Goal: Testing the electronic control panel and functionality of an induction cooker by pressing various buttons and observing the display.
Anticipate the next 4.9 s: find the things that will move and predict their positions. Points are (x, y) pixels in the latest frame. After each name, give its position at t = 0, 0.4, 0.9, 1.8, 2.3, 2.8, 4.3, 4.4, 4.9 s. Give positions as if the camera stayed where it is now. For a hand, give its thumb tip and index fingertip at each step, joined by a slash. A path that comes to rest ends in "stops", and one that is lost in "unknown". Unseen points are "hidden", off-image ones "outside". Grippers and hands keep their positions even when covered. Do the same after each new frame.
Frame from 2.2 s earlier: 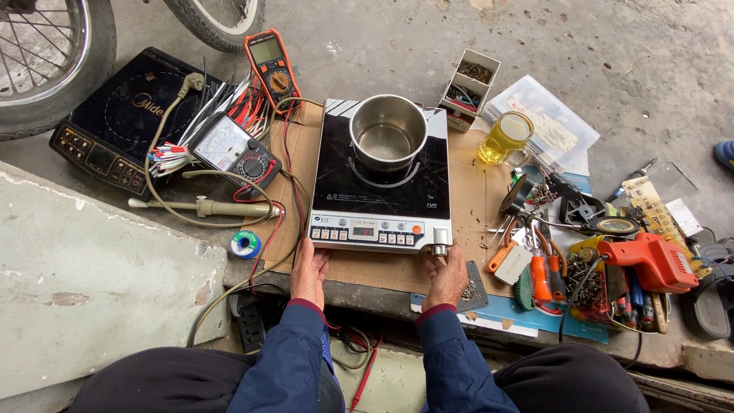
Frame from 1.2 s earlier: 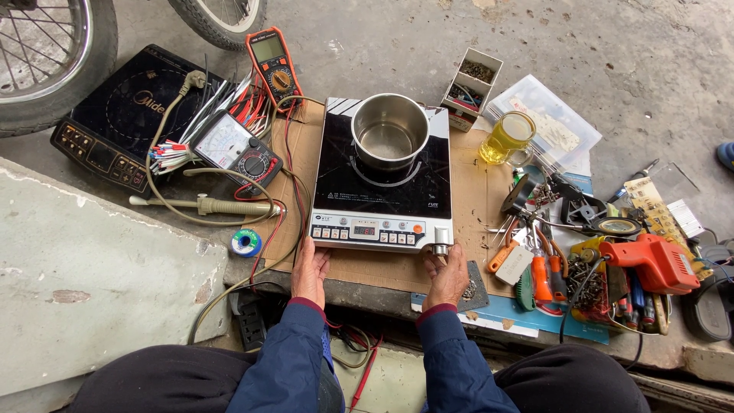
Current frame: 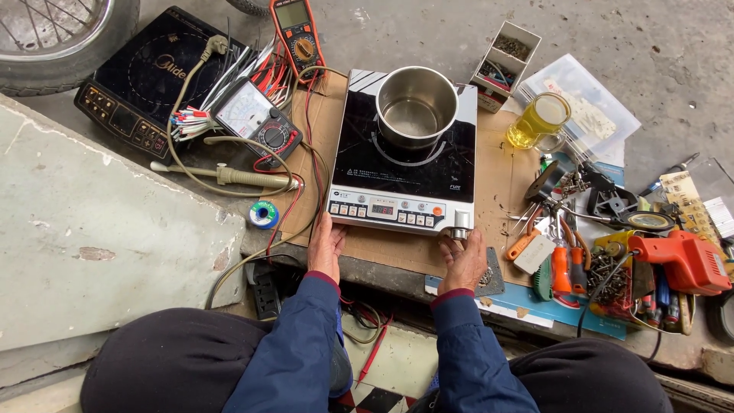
right hand: (479, 230)/(480, 226) (473, 234)/(466, 233) (466, 232)/(460, 235) (461, 231)/(459, 239) (447, 231)/(454, 238) (419, 217)/(425, 227) (468, 229)/(455, 231) stops

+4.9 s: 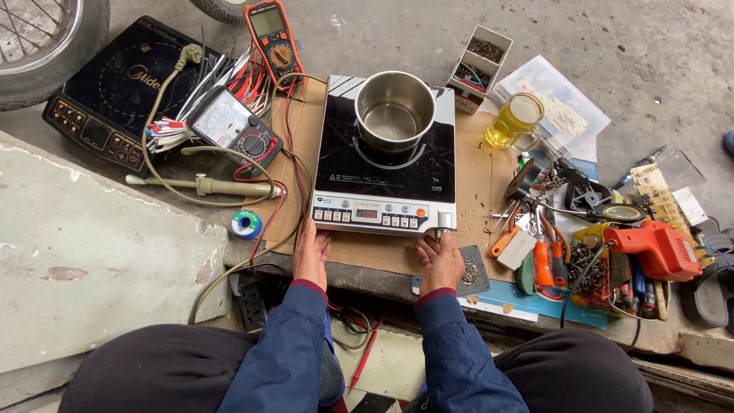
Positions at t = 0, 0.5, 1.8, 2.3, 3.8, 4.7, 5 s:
right hand: (450, 232)/(444, 237) (446, 227)/(436, 234) (417, 229)/(422, 235) (417, 229)/(420, 235) (418, 229)/(419, 235) (408, 225)/(413, 232) (408, 225)/(413, 232)

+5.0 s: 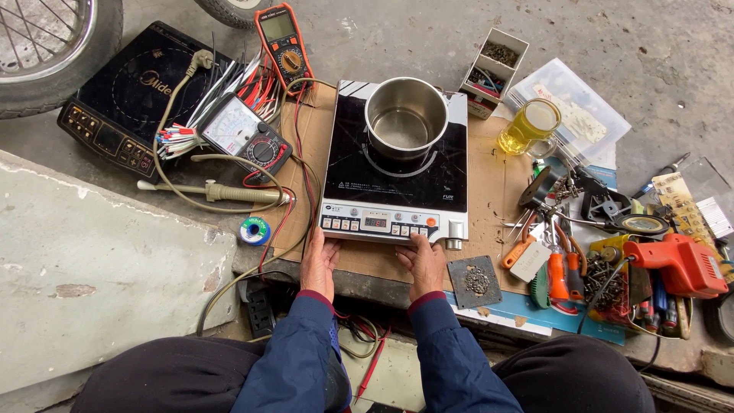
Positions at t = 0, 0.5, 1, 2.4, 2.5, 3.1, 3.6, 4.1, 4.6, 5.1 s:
right hand: (413, 232)/(418, 239) (413, 231)/(418, 238) (432, 234)/(431, 240) (416, 233)/(418, 239) (418, 232)/(420, 238) (452, 235)/(446, 243) (433, 230)/(428, 238) (428, 231)/(425, 239) (438, 229)/(435, 238) (457, 236)/(448, 242)

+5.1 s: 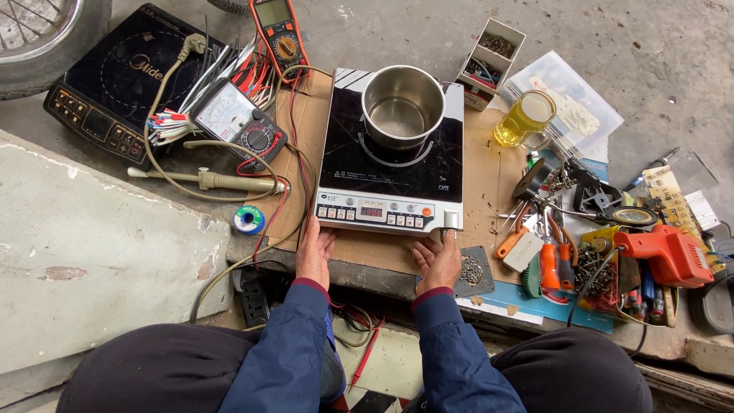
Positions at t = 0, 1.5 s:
right hand: (455, 230)/(446, 235) (423, 226)/(416, 229)

